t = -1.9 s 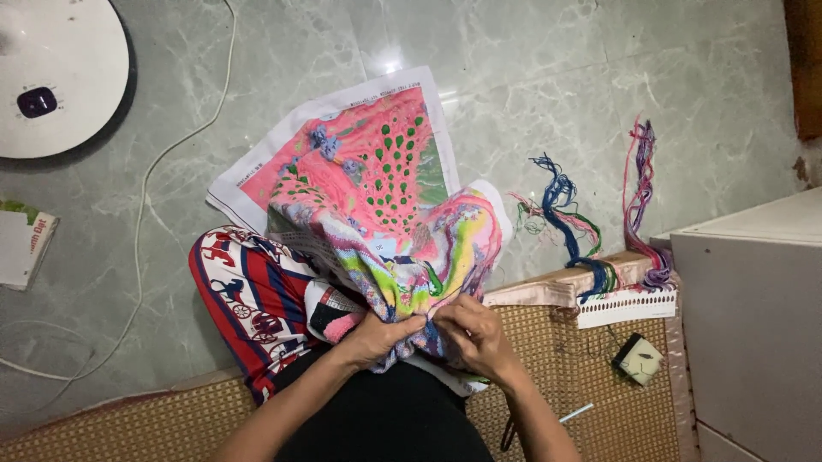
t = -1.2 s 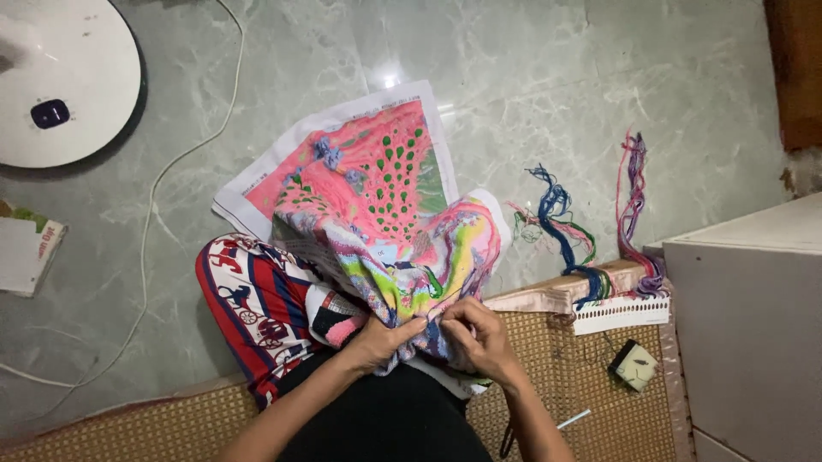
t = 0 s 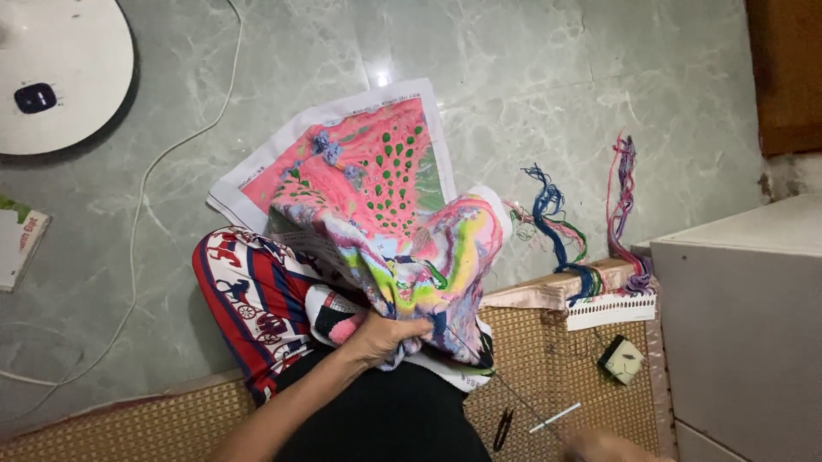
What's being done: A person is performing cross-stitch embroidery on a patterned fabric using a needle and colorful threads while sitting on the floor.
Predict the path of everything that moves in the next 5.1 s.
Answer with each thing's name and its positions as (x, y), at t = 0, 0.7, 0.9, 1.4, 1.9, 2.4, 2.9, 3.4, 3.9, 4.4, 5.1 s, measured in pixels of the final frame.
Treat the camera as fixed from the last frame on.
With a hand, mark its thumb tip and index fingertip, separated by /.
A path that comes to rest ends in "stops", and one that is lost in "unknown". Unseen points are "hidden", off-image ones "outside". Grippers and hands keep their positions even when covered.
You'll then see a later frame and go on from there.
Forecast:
needle with dark blue thread: (563, 440) (461, 321) (438, 318) (437, 318) (435, 316) (435, 317) (432, 316) (437, 315) (420, 319) (590, 236) (436, 318)
left hand: (434, 322)/(423, 312) (424, 333)/(428, 300) (423, 331)/(427, 297) (424, 330)/(425, 294) (425, 328)/(422, 294) (420, 323)/(423, 305) (422, 323)/(425, 300) (423, 336)/(430, 302) (426, 331)/(424, 309) (421, 331)/(425, 297) (420, 327)/(426, 302)
right hand: (540, 452)/(546, 453) (464, 332)/(458, 325) (445, 329)/(439, 314) (448, 330)/(440, 315) (447, 322)/(440, 313) (443, 325)/(437, 316) (440, 324)/(434, 316) (444, 322)/(442, 304) (415, 323)/(422, 322) (630, 251)/(641, 255) (444, 329)/(438, 315)

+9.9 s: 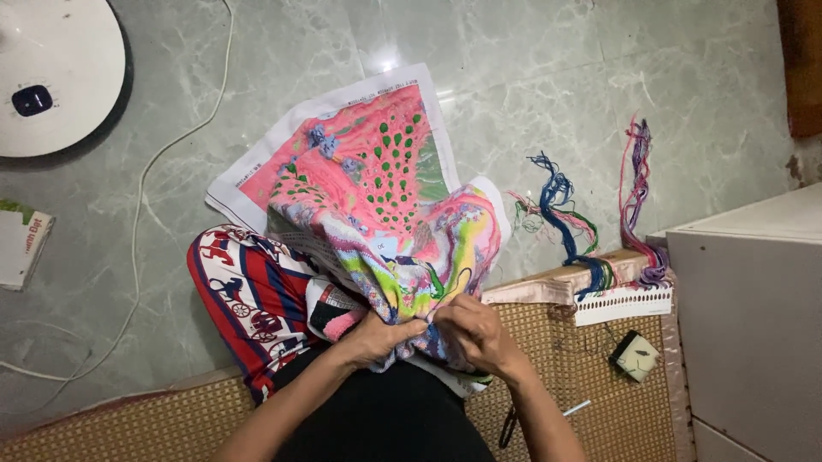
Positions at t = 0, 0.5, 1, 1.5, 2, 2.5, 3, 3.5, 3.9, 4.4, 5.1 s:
needle with dark blue thread: (433, 317) (435, 316) (424, 315) (420, 316) (490, 373) (632, 394) (466, 320) (437, 322) (433, 320) stops
right hand: (440, 325)/(436, 321) (440, 322)/(438, 314) (422, 325)/(424, 313) (419, 327)/(422, 314) (527, 386)/(526, 389) (722, 429)/(719, 416) (471, 326)/(464, 321) (446, 337)/(437, 319) (446, 335)/(437, 318) (440, 326)/(434, 309) (438, 314)/(433, 314)

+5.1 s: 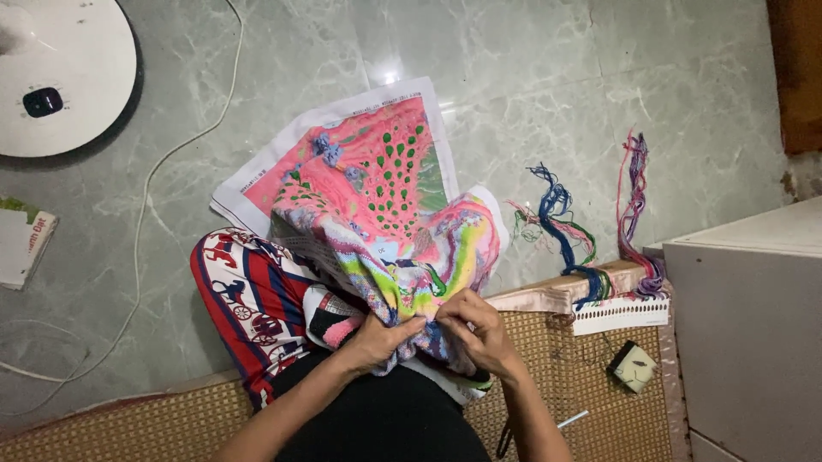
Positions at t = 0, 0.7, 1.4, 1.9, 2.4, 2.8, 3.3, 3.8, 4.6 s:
needle with dark blue thread: (435, 317) (437, 319) (414, 315) (501, 205) (454, 318) (434, 322) stops
left hand: (427, 326)/(422, 313) (425, 335)/(430, 297) (424, 335)/(424, 313) (434, 337)/(430, 312) (417, 332)/(423, 300) (418, 328)/(424, 299) (422, 329)/(426, 305) (422, 329)/(416, 308) (420, 329)/(423, 310)
right hand: (440, 317)/(435, 317) (444, 326)/(440, 317) (412, 338)/(413, 309) (573, 209)/(568, 207) (456, 326)/(452, 320) (444, 332)/(435, 319) stops

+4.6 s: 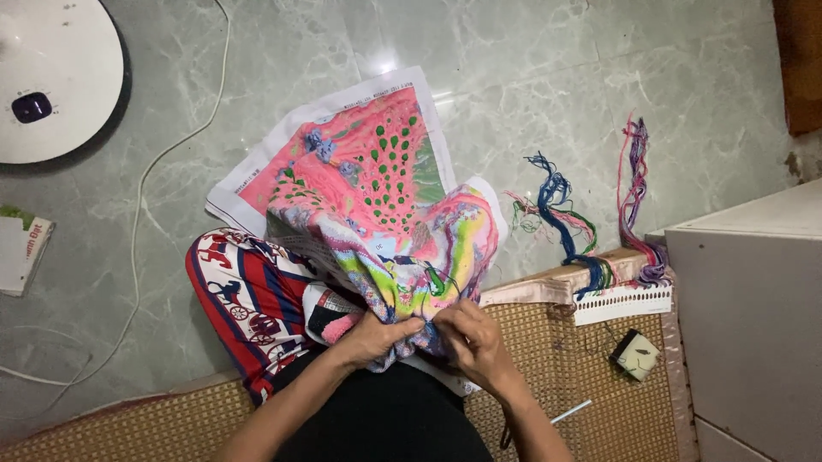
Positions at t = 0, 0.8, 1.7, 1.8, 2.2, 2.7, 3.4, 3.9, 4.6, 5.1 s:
colorful patterned cross-stitch fabric: (379, 232) (379, 234) (376, 232) (377, 232) (379, 234) (381, 232) (381, 233) (383, 231) (372, 239) (400, 257)
needle with dark blue thread: (433, 320) (435, 318) (446, 324) (447, 325) (453, 327) (439, 321) (437, 320) (437, 314) (426, 294) (445, 298)
left hand: (418, 327)/(421, 308) (423, 330)/(427, 310) (434, 329)/(427, 307) (436, 332)/(429, 312) (427, 330)/(430, 303) (426, 331)/(427, 309) (427, 330)/(426, 300) (427, 325)/(424, 305) (417, 299)/(408, 276) (418, 306)/(408, 270)

